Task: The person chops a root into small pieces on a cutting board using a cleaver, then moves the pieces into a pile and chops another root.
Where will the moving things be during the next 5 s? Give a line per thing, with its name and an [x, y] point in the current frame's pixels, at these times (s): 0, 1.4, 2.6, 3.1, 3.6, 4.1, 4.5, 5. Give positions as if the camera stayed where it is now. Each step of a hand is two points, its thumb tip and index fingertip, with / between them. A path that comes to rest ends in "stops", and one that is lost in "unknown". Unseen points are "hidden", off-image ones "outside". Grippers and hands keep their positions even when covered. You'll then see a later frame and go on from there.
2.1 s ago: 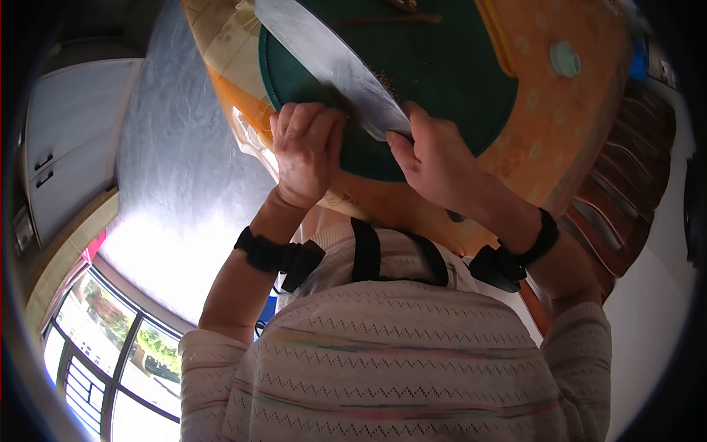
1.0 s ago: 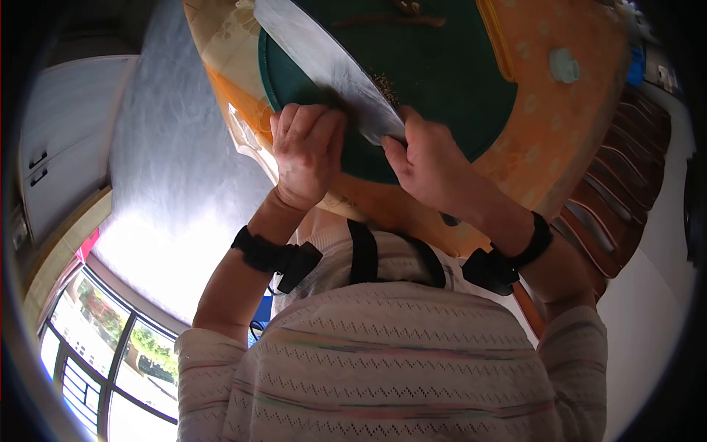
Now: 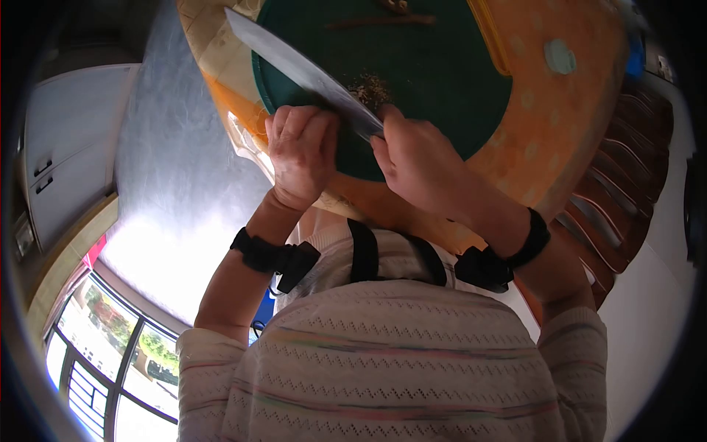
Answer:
steel cleaver: [323, 83] [331, 78] [344, 72] [334, 90] [358, 115] [359, 98] [414, 52] [411, 57]
left hand: [327, 124]/[332, 117] [323, 126]/[328, 119] [320, 128]/[325, 121] [307, 130]/[310, 123] [287, 125]/[288, 113] [238, 112]/[238, 103] [336, 71]/[350, 59] [342, 82]/[345, 78]
right hand: [377, 143]/[387, 138] [377, 136]/[387, 130] [387, 137]/[403, 135] [387, 151]/[397, 146] [429, 158]/[442, 150] [442, 129]/[455, 123] [457, 120]/[467, 120] [451, 126]/[462, 125]

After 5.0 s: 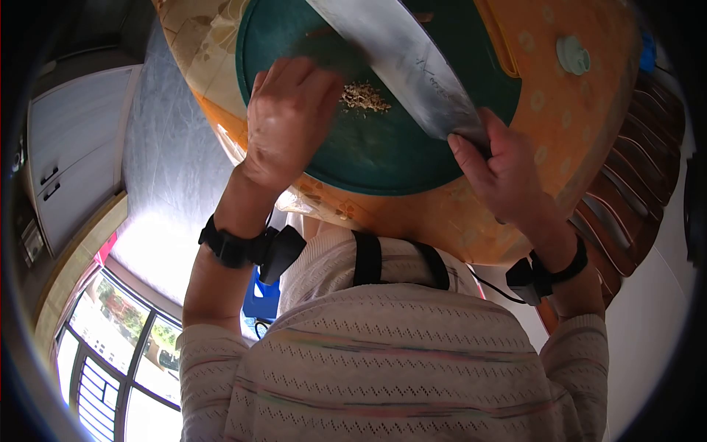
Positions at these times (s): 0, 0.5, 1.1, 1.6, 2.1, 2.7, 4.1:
steel cleaver: [409, 63] [356, 81] [347, 82] [330, 80] [341, 76] [320, 81] [337, 73]
left hand: [335, 91]/[337, 87] [324, 120]/[326, 113] [331, 116]/[333, 109] [332, 115]/[335, 109] [323, 120]/[324, 112] [323, 119]/[327, 111] [305, 121]/[313, 110]
right hand: [453, 140]/[465, 139] [413, 154]/[426, 154] [402, 148]/[418, 146] [394, 148]/[406, 143] [395, 140]/[408, 136] [385, 140]/[399, 136] [391, 142]/[405, 139]

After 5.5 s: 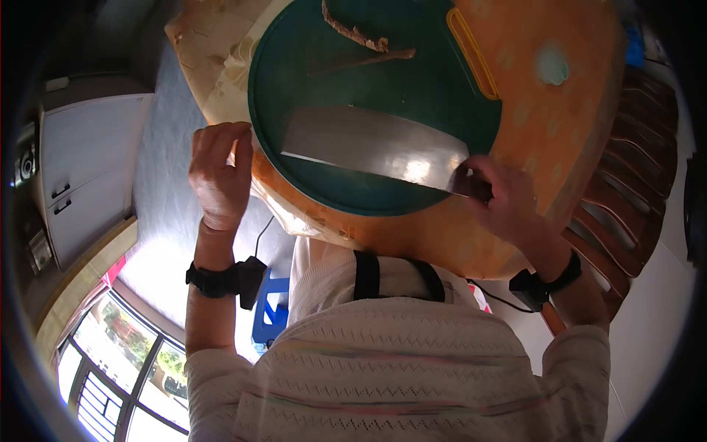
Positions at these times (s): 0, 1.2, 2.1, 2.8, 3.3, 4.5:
steel cleaver: [384, 145] [427, 105] [340, 121] [336, 111] [329, 119] [473, 111]
long straight root: [365, 61] [365, 61] [365, 61] [365, 61] [365, 61] [350, 78]
left hand: [244, 134]/[245, 126] [329, 144]/[331, 139] [326, 148]/[327, 142] [329, 147]/[333, 140] [314, 150]/[317, 144] [338, 86]/[343, 75]
right hand: [466, 193]/[468, 169] [469, 187]/[474, 177] [392, 181]/[400, 176] [388, 167]/[398, 163] [385, 176]/[395, 173] [490, 183]/[492, 178]

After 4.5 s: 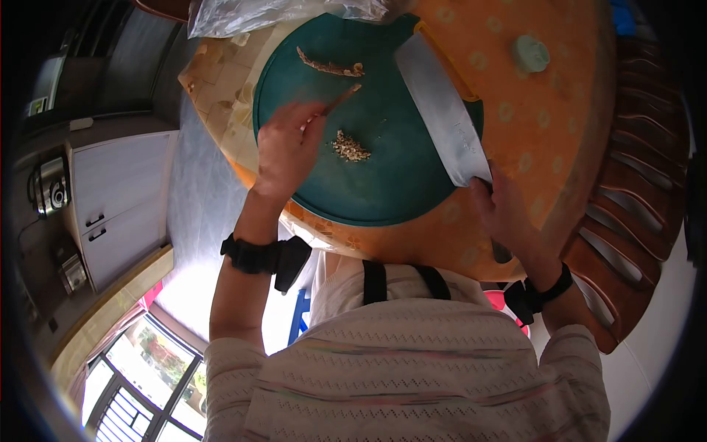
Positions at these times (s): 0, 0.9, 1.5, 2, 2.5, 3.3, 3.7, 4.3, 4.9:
steel cleaver: [446, 115] [416, 112] [303, 132] [303, 150] [307, 152] [303, 132] [388, 105] [394, 116] [334, 162]
long straight root: [329, 107] [306, 156] [308, 155] [305, 158] [305, 158] [305, 158] [302, 127] [267, 122] [267, 122]
short thick root piece: hidden hidden hidden hidden hidden hidden [319, 143] [317, 146] [274, 161]
left hand: [318, 117]/[322, 106] [295, 166]/[292, 162] [295, 165]/[292, 161] [262, 64]/[260, 52] [301, 75]/[300, 65] [261, 146]/[261, 140] [292, 135]/[292, 128] [312, 146]/[315, 139] [274, 162]/[277, 155]
right hand: [473, 180]/[476, 175] [441, 189]/[449, 190] [345, 185]/[356, 180] [340, 196]/[347, 191] [343, 203]/[348, 195] [346, 187]/[356, 183] [414, 178]/[423, 174] [421, 184]/[430, 178] [388, 209]/[399, 206]

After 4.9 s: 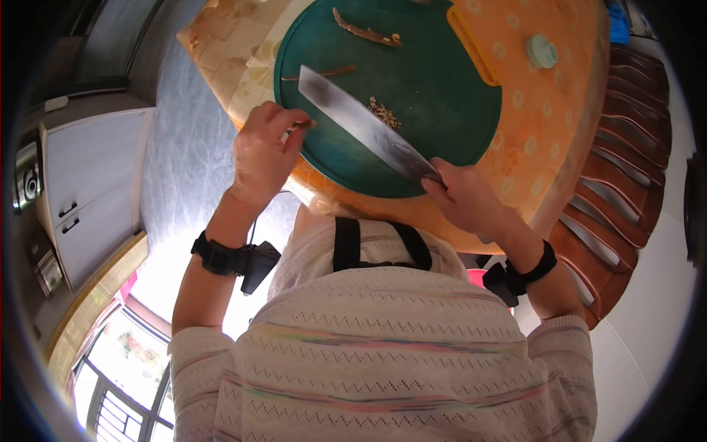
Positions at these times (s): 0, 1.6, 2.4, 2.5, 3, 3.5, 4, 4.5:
short thick root piece: [303, 125] [350, 130] stops
left hand: [300, 126]/[307, 118] [334, 133]/[341, 124] [334, 133]/[340, 124] [334, 133]/[341, 125] [327, 125]/[335, 117] [371, 49]/[377, 32] [372, 56]/[378, 39] [365, 45]/[373, 28]
right hand: [428, 182]/[436, 179] [431, 172]/[440, 163] [433, 174]/[443, 166] [434, 174]/[445, 167] [426, 176]/[439, 170] [423, 179]/[434, 172] [419, 190]/[427, 183] [418, 185]/[427, 176]

